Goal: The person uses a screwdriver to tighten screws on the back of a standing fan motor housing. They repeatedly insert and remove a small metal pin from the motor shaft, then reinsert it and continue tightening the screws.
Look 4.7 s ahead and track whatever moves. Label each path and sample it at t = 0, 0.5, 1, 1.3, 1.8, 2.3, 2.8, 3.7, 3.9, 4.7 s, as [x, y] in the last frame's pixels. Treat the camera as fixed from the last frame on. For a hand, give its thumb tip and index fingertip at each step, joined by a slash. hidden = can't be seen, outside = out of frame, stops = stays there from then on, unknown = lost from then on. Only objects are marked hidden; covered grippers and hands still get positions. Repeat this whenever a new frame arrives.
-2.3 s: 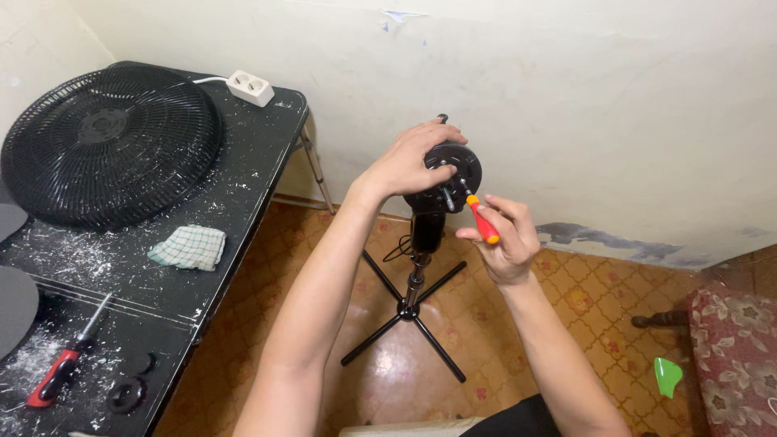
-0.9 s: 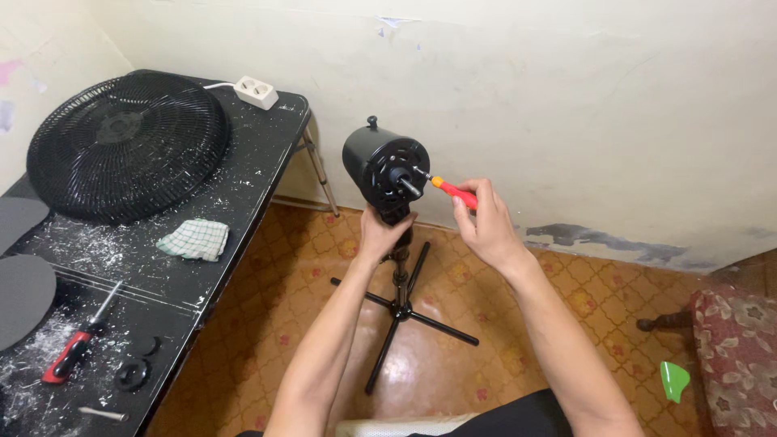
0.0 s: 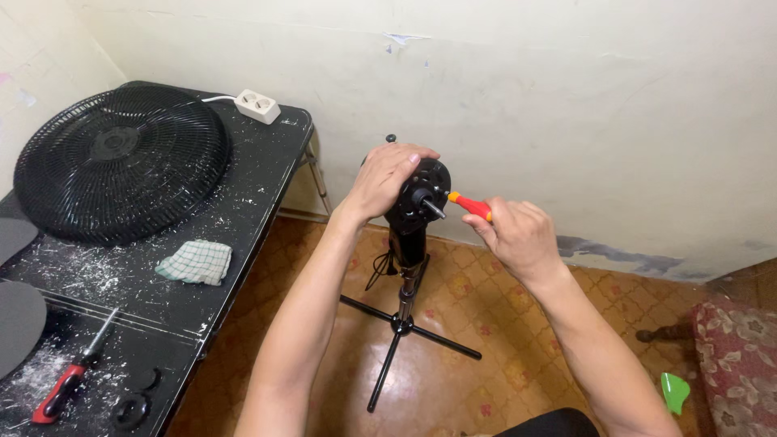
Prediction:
red and yellow screwdriver: [469, 204] [464, 203] [473, 204] [467, 205] [461, 210] [461, 215] [451, 216] [466, 220] [467, 215] [468, 212]
left hand: [413, 154]/[431, 159] [416, 162]/[430, 159] [423, 174]/[431, 156] [432, 187]/[431, 158] [424, 194]/[428, 172] [420, 194]/[422, 172] [420, 169]/[424, 166] [421, 189]/[429, 174] [424, 196]/[430, 174] [443, 213]/[453, 199]
right hand: [467, 219]/[487, 205] [469, 218]/[463, 191] [482, 216]/[495, 207] [482, 224]/[481, 206] [462, 217]/[492, 224] [485, 237]/[465, 213] [454, 226]/[480, 229] [475, 242]/[484, 220] [485, 234]/[488, 216] [472, 213]/[491, 221]

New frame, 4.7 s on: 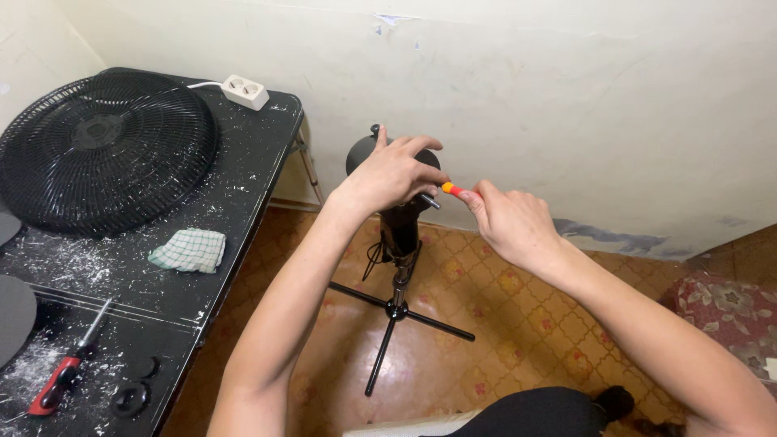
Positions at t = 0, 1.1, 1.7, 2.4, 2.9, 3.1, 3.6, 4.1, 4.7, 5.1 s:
left hand: [435, 195]/[444, 181] [419, 167]/[444, 123] [415, 168]/[443, 137] [442, 193]/[455, 180] [440, 195]/[444, 179] [440, 202]/[449, 177] [440, 195]/[445, 179] [436, 193]/[443, 179] [425, 195]/[438, 184] [420, 192]/[445, 173]
right hand: [464, 194]/[483, 202] [459, 220]/[472, 199] [472, 210]/[486, 187] [459, 205]/[498, 209] [476, 220]/[464, 195] [469, 208]/[472, 183] [481, 216]/[474, 193] [479, 217]/[465, 191] [444, 219]/[478, 213] [458, 216]/[467, 194]

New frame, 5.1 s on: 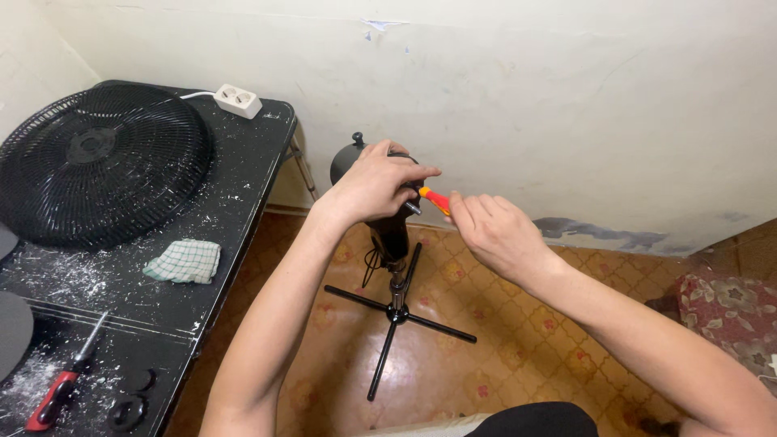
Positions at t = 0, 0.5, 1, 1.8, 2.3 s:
left hand: [411, 195]/[436, 175] [432, 200]/[437, 183] [366, 144]/[366, 126] [389, 145]/[391, 143] [380, 145]/[384, 143]
right hand: [449, 219]/[457, 196] [462, 224]/[444, 198] [462, 205]/[447, 183] [461, 199]/[453, 180] [449, 207]/[435, 184]

